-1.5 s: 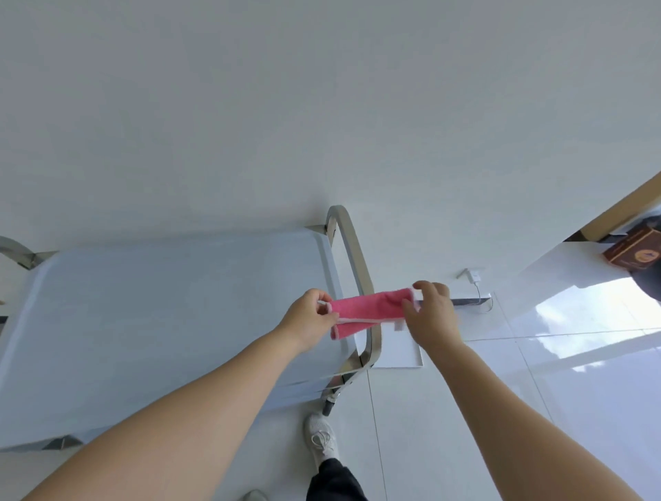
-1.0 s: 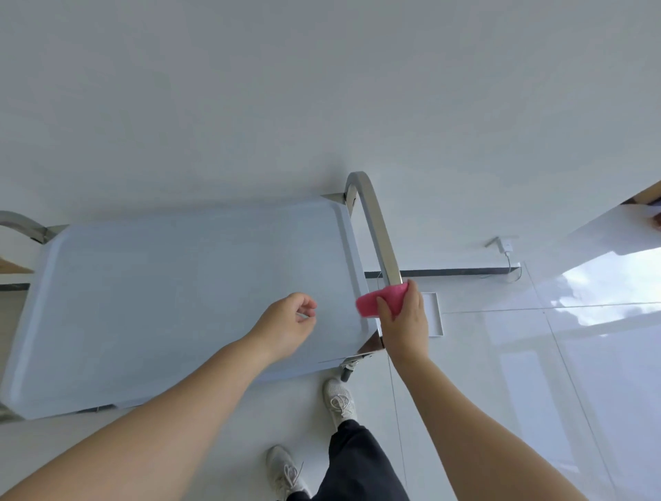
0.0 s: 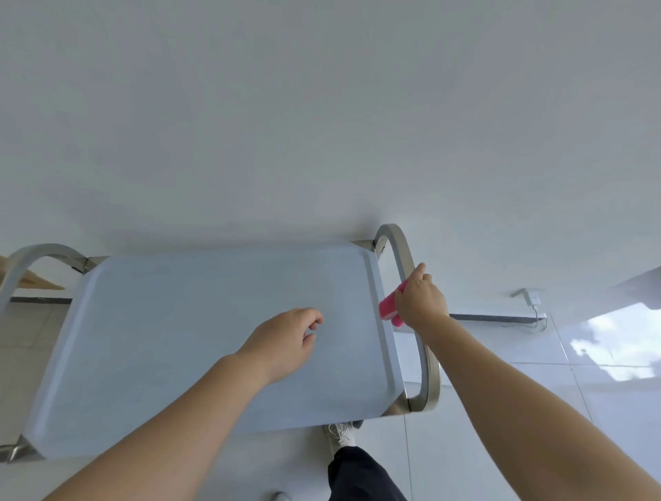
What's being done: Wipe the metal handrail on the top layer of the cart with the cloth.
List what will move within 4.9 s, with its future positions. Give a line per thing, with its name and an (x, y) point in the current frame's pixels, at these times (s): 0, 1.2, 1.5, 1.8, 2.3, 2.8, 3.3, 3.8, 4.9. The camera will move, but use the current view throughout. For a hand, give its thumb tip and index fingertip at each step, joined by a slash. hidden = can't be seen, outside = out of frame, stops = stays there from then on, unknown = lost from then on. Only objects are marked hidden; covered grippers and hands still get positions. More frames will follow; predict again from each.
pink cleaning cloth: (393, 306) (365, 231) (257, 245) (102, 309) (7, 327) outside (5, 220) (64, 263) outside
left hand: (310, 329)/(321, 316) (257, 281)/(265, 267) (213, 273)/(213, 252) (83, 311)/(90, 314) outside outside outside (56, 243)/(58, 248) outside
right hand: (402, 305)/(425, 266) (368, 232)/(372, 228) (264, 241)/(255, 231) (91, 327)/(90, 298) (42, 337)/(22, 308) outside/(6, 247) (31, 205)/(38, 204) (57, 269)/(64, 249) (10, 312)/outside

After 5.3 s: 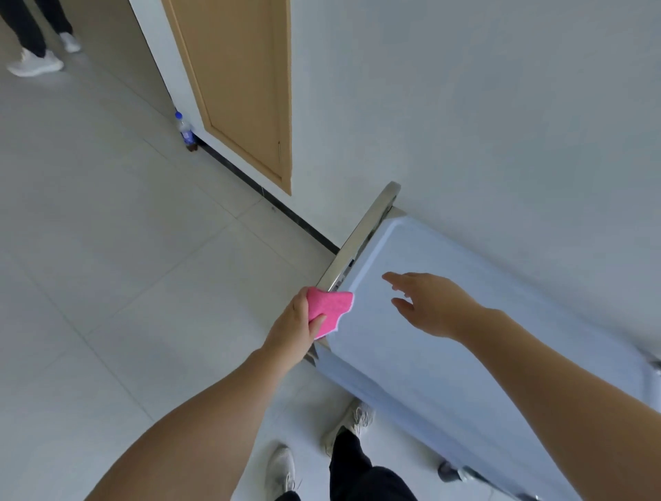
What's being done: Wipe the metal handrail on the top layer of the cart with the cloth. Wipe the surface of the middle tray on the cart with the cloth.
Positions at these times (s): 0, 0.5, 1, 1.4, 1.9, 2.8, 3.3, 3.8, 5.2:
pink cleaning cloth: (328, 309) (303, 327) (367, 400) (468, 476) outside (497, 469) (492, 467) (486, 461) (529, 365)
left hand: (322, 310)/(311, 288) (292, 335)/(284, 349) (367, 401)/(375, 342) (402, 427)/(410, 428) outside (484, 443)/(487, 436) (459, 447)/(457, 444) (450, 442)/(444, 440) (448, 444)/(447, 443)
right hand: (394, 295)/(383, 268) (370, 354)/(361, 328) (397, 389)/(401, 385) (524, 486)/outside outside (536, 491)/(539, 467) (484, 471)/(486, 448) (482, 469)/(484, 445) (530, 374)/(534, 361)

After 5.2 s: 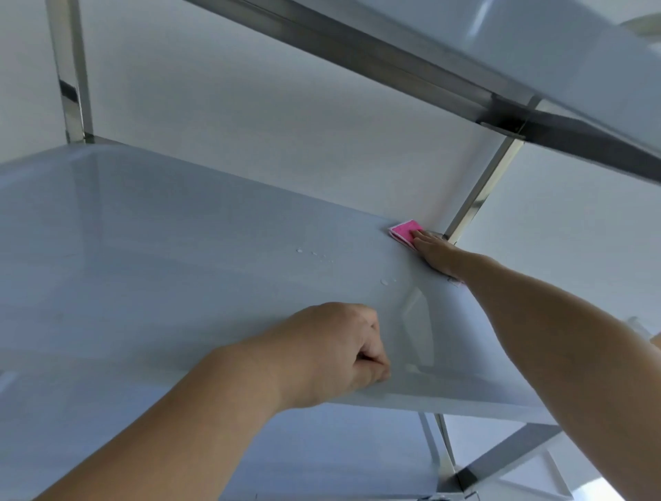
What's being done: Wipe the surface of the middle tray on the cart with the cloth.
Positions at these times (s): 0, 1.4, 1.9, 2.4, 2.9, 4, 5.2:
pink cleaning cloth: (412, 236) (381, 352) (365, 270) (354, 222) (319, 231) (367, 272) (303, 292)
left hand: (387, 367)/(384, 374) (282, 316)/(266, 339) (278, 327)/(270, 343) (280, 316)/(263, 336) (265, 310)/(246, 330) (257, 305)/(241, 325) (107, 256)/(86, 275)
right hand: (420, 243)/(414, 231) (377, 364)/(347, 329) (368, 272)/(348, 250) (346, 229)/(341, 211) (318, 232)/(308, 215) (369, 278)/(352, 253) (298, 301)/(274, 265)

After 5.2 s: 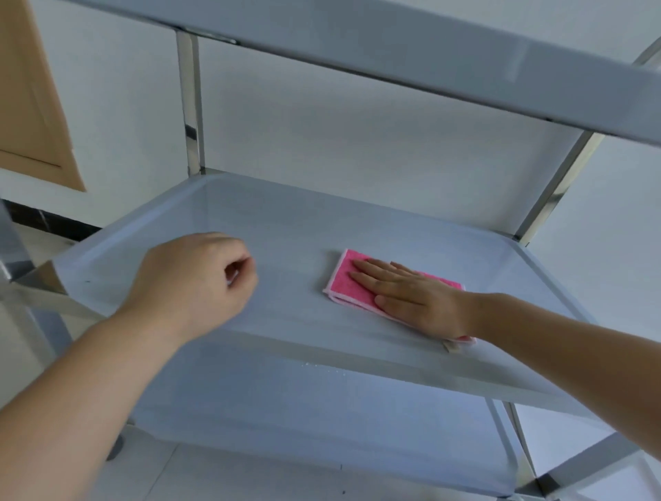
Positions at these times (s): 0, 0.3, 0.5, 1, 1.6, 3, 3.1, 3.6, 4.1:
pink cleaning cloth: (380, 289) (329, 303) (314, 282) (329, 214) (267, 220) (260, 194) (258, 194) (217, 200) (216, 184)
left hand: (246, 261)/(231, 275) (207, 259)/(192, 278) (188, 258)/(177, 275) (155, 257)/(143, 276) (152, 249)/(119, 274) (89, 304)/(112, 291) (90, 307)/(112, 293) (81, 304)/(106, 295) (81, 308)/(110, 292)
right hand: (376, 297)/(355, 267) (329, 322)/(295, 288) (319, 292)/(291, 264) (327, 216)/(321, 202) (268, 223)/(256, 206) (253, 192)/(253, 182) (252, 195)/(252, 183) (209, 198)/(208, 186) (209, 183)/(210, 175)

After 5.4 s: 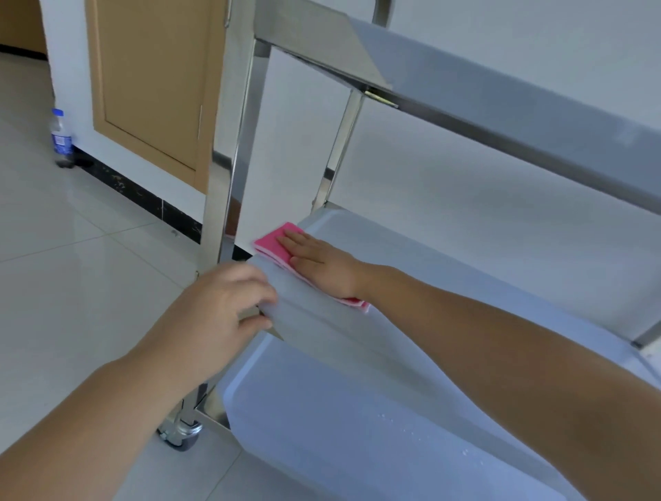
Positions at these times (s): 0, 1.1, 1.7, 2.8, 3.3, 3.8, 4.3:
pink cleaning cloth: (294, 253) (259, 311) (285, 313) outside outside outside outside
left hand: (266, 324)/(269, 307) (174, 372)/(130, 386) (205, 411)/(166, 420) outside outside outside outside
right hand: (293, 258)/(282, 235) (257, 343)/(205, 310) (262, 354)/(221, 313) outside/(542, 476) outside outside outside

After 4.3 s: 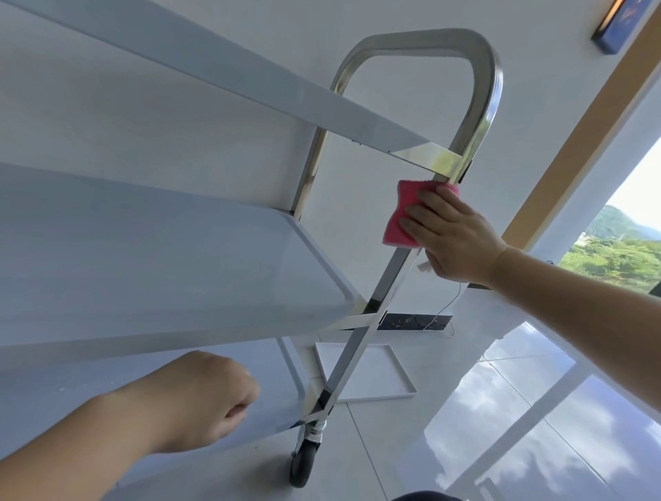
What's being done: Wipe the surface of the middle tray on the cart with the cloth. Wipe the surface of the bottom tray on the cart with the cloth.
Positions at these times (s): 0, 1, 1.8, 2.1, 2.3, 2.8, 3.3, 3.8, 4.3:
pink cleaning cloth: (415, 212) (194, 272) hidden hidden hidden hidden outside outside outside
left hand: (247, 402)/(223, 399) (118, 401)/(66, 416) unknown
right hand: (426, 236)/(409, 214) (198, 260)/(181, 237) unknown

